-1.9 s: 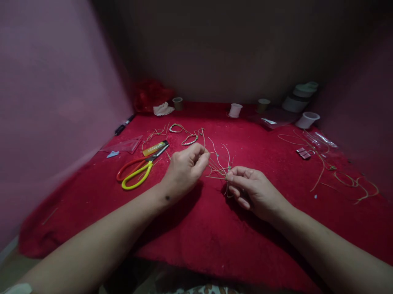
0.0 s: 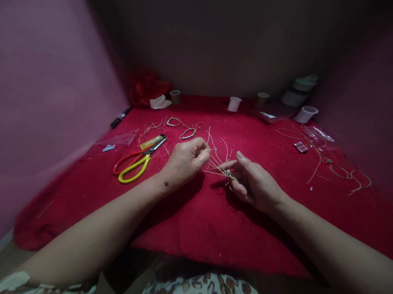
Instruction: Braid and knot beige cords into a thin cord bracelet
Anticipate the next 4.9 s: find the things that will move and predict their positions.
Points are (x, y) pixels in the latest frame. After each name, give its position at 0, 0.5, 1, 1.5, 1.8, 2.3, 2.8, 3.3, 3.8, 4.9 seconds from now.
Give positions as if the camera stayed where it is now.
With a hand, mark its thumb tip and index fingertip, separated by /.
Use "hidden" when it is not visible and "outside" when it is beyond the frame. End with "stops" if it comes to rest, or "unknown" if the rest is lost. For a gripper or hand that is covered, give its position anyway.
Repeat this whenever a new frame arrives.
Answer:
left hand: (207, 152)/(207, 158) (209, 152)/(207, 159) (207, 142)/(205, 139) (224, 171)/(231, 166) (224, 169)/(218, 178) (210, 174)/(210, 178) (219, 172)/(222, 173) (230, 176)/(230, 183) (230, 179)/(233, 184) (230, 172)/(229, 179)
right hand: (236, 153)/(218, 170) (226, 164)/(223, 178) (227, 166)/(227, 174) (231, 159)/(228, 167) (233, 159)/(229, 167) (232, 159)/(231, 166) (229, 163)/(227, 171) (229, 163)/(229, 172) (230, 168)/(235, 176) (225, 172)/(228, 170)

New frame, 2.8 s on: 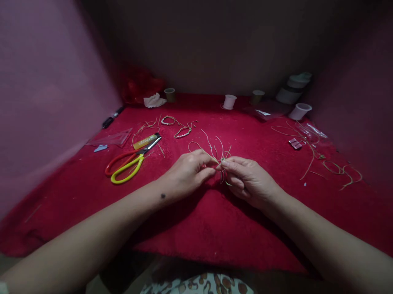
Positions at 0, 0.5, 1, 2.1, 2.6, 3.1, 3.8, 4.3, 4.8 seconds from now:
left hand: (214, 170)/(218, 171) (225, 174)/(226, 181) (226, 177)/(228, 182) (225, 170)/(225, 177) (219, 160)/(219, 166) (221, 163)/(221, 164) (223, 176)/(223, 180) (224, 166)/(221, 174) (218, 166)/(219, 168)
right hand: (224, 160)/(223, 169) (224, 161)/(224, 170) (225, 166)/(230, 173) (221, 170)/(224, 168) (221, 172)/(222, 171) (221, 167)/(222, 174) (224, 166)/(229, 175) (224, 162)/(224, 167) (223, 169)/(225, 170)

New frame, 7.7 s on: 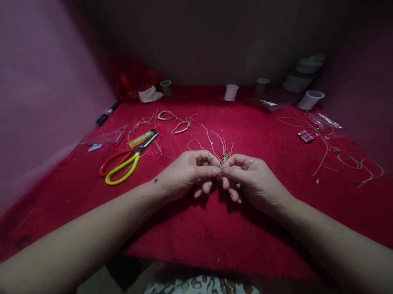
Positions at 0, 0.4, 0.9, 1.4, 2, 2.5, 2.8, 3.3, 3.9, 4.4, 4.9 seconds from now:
left hand: (222, 171)/(221, 170) (222, 168)/(222, 167) (221, 160)/(219, 166) (222, 161)/(219, 165) (229, 167)/(229, 167) (227, 165)/(221, 168) (225, 165)/(219, 172) (223, 166)/(218, 175) (227, 176)/(224, 171) (223, 180)/(221, 184) (226, 180)/(222, 183)
right hand: (222, 168)/(226, 172) (221, 169)/(224, 172) (221, 172)/(225, 176) (221, 167)/(224, 174) (221, 172)/(226, 178) (221, 176)/(225, 180) (223, 176)/(226, 180) (225, 179)/(226, 180) (227, 162)/(227, 172) (219, 169)/(224, 174) (228, 164)/(234, 172)

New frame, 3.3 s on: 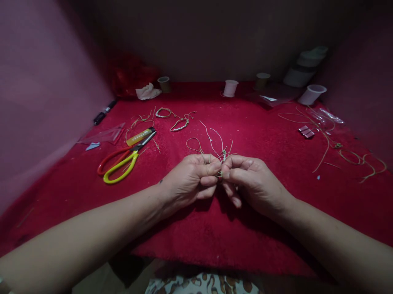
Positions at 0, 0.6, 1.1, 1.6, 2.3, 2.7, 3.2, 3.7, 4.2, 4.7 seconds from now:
beige cord bracelet with beads and long loose strands: (222, 165) (220, 160) (219, 162) (223, 163) (220, 162) (226, 167) (225, 175) (237, 179) (234, 170) (234, 164)
left hand: (222, 164)/(217, 172) (226, 174)/(223, 169) (222, 177)/(220, 181) (225, 177)/(221, 180) (175, 193)/(173, 196) (210, 174)/(220, 147) (207, 178)/(207, 184) (227, 193)/(240, 169) (196, 163)/(195, 166) (175, 139)/(174, 141)
right hand: (224, 177)/(225, 178) (225, 159)/(226, 170) (218, 167)/(223, 172) (226, 162)/(233, 169) (235, 154)/(243, 163) (236, 188)/(241, 185) (241, 201)/(245, 196) (241, 186)/(247, 187) (253, 178)/(258, 179) (256, 163)/(262, 168)

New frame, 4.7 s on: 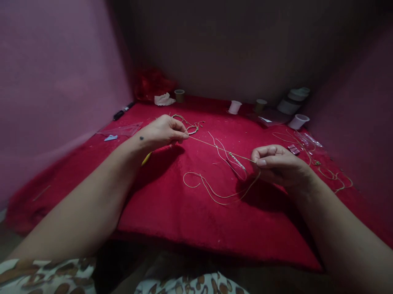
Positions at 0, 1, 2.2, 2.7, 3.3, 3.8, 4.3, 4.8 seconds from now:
left hand: (191, 139)/(190, 141) (179, 136)/(174, 139) (235, 150)/(238, 153) (248, 139)/(252, 138) (246, 159)/(240, 165) (240, 154)/(237, 162) (243, 156)/(237, 169) (218, 143)/(212, 153)
right hand: (255, 163)/(260, 168) (251, 156)/(251, 160) (244, 164)/(247, 167) (247, 159)/(247, 162) (249, 153)/(249, 156) (250, 154)/(251, 158) (253, 155)/(260, 160) (262, 148)/(268, 151)

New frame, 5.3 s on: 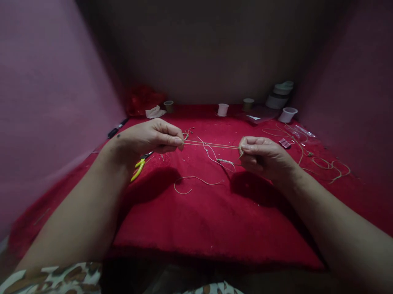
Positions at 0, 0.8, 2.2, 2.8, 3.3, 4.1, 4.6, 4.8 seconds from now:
beige cord bracelet with beads and long loose strands: (226, 159) (223, 164) (227, 168) (226, 167) stops
left hand: (184, 144)/(179, 151) (170, 143)/(167, 147) (228, 166)/(228, 166) (227, 160)/(223, 163) (225, 161)/(221, 167) stops
right hand: (242, 149)/(247, 153) (237, 153)/(242, 156) (227, 160)/(233, 168) (227, 159)/(234, 164) (228, 166)/(229, 167) (222, 163)/(226, 168) (226, 158)/(231, 167) (226, 156)/(231, 167)

